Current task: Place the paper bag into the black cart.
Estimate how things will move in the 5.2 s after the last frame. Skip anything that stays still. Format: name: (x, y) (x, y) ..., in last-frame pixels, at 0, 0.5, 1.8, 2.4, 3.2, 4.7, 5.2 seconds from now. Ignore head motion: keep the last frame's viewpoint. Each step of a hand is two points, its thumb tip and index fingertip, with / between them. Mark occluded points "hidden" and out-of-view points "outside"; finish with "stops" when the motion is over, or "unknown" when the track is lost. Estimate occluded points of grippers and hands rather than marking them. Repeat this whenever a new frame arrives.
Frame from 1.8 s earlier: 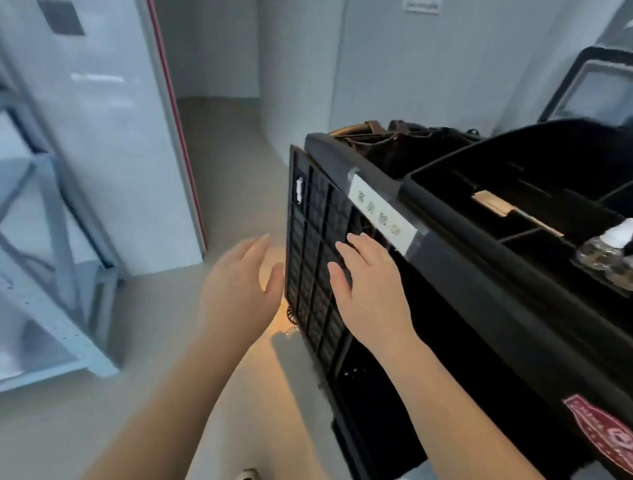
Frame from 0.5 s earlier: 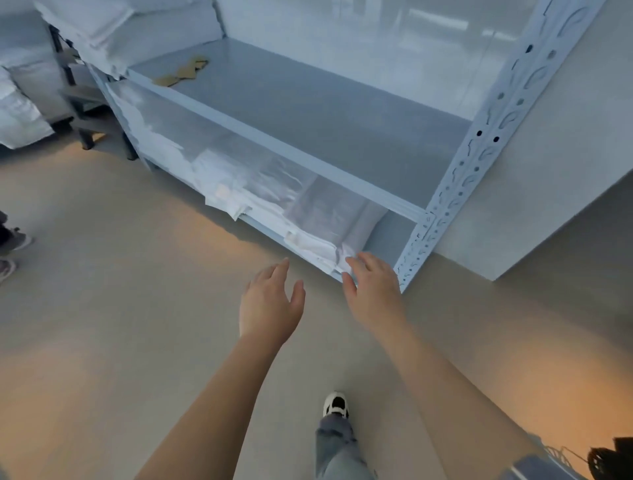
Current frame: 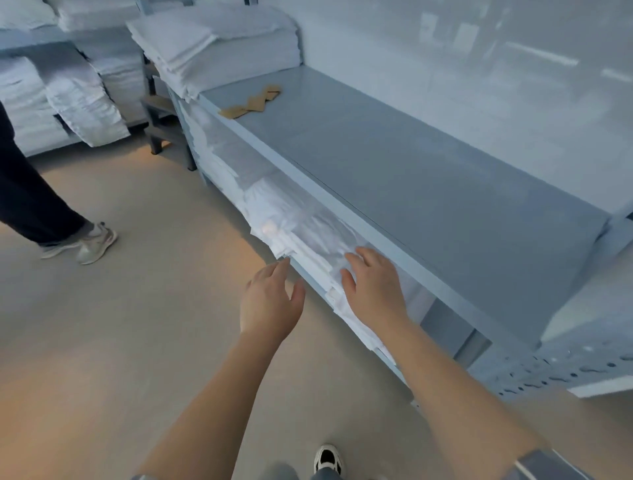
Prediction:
small brown paper bag: (233, 112) (233, 112) (233, 112) (237, 113) (239, 95) (310, 266) (409, 472)
small brown paper bag: (256, 103) (256, 103) (256, 103) (252, 101) (257, 91) (298, 314) outside
left hand: (297, 279)/(284, 257) (219, 186)/(211, 175) (222, 89)/(223, 87) (231, 121)/(242, 110) (235, 94)/(242, 96) (317, 263)/(316, 269) (414, 458)/(416, 464)
right hand: (346, 268)/(348, 256) (249, 181)/(253, 177) (239, 90)/(245, 92) (243, 103)/(253, 98) (255, 86)/(257, 93) (275, 318)/(279, 318) outside

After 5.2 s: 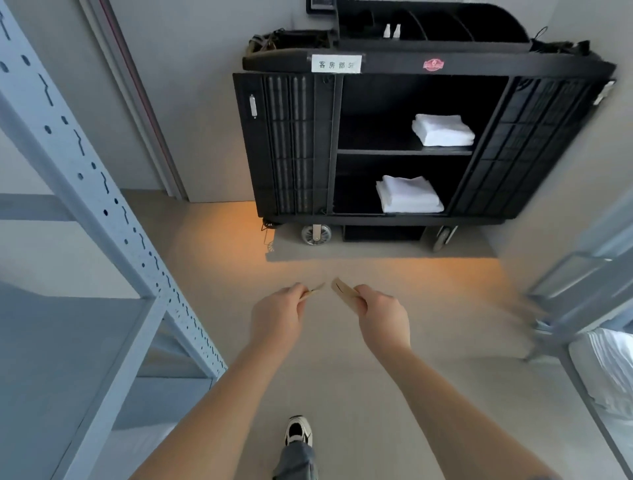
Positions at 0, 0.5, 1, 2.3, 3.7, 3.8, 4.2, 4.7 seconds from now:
small brown paper bag: (313, 291) (321, 184) (351, 147) (352, 4) (365, 6) (367, 8) (362, 23) (363, 36)
small brown paper bag: (346, 294) (345, 181) (374, 144) (358, 26) (363, 25) stops
left hand: (304, 294)/(304, 294) (317, 187)/(319, 186) (345, 150)/(347, 151) (344, 13)/(346, 8) (359, 13)/(362, 5) (359, 17)/(362, 10) (354, 30)/(355, 29) (356, 34)/(357, 39)
right hand: (364, 301)/(357, 303) (360, 194)/(355, 197) (386, 157)/(382, 160) (364, 32)/(362, 32) (368, 13)/(371, 2) (366, 13)/outside (370, 31)/(369, 27) (366, 39)/(365, 40)

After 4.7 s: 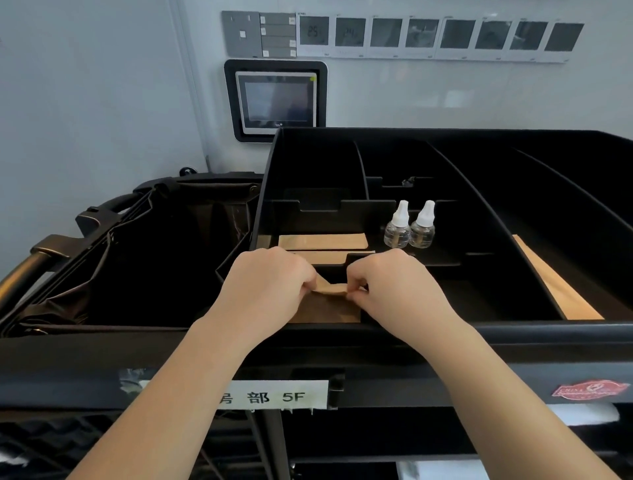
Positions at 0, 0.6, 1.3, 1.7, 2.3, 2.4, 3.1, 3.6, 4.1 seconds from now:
small brown paper bag: (330, 288) (331, 301) (336, 307) (336, 307) hidden hidden hidden hidden hidden
left hand: (309, 269)/(315, 273) (317, 285)/(317, 277) (171, 311)/(155, 278) outside unknown
right hand: (344, 286)/(341, 283) (340, 289)/(337, 269) (182, 298)/(171, 265) outside unknown

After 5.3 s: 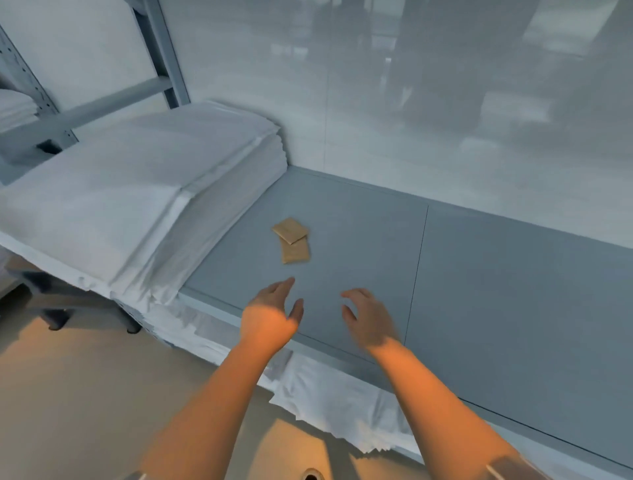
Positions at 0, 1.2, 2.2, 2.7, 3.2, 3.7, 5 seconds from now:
small brown paper bag: (296, 251) (299, 250) (356, 312) outside hidden hidden hidden
small brown paper bag: (291, 231) (291, 232) (354, 308) outside hidden hidden hidden
left hand: (299, 295)/(290, 272) (297, 261)/(297, 231) (341, 305)/(345, 303) outside unknown
right hand: (345, 305)/(342, 293) (296, 259)/(295, 230) (361, 314)/(358, 305) outside unknown

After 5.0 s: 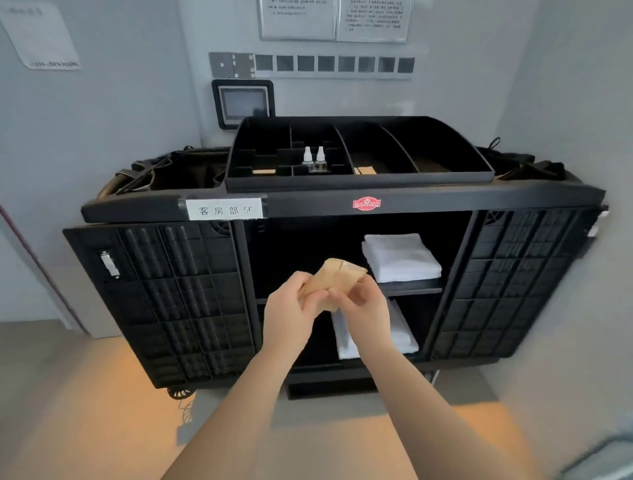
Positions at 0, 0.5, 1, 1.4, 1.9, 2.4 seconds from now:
small brown paper bag: (340, 279) (339, 185) (317, 143) (307, 169) (319, 166) (319, 166)
small brown paper bag: (320, 283) (319, 200) (294, 143) (287, 151) (311, 152) (327, 166)
left hand: (325, 290)/(322, 289) (321, 195)/(322, 192) (287, 147)/(286, 142) (281, 154)/(281, 148) (304, 155)/(304, 149) (316, 167)/(317, 160)
right hand: (330, 288)/(339, 279) (335, 193)/(339, 189) (326, 150)/(324, 140) (315, 169)/(312, 166) (312, 160)/(310, 146) (333, 165)/(332, 163)

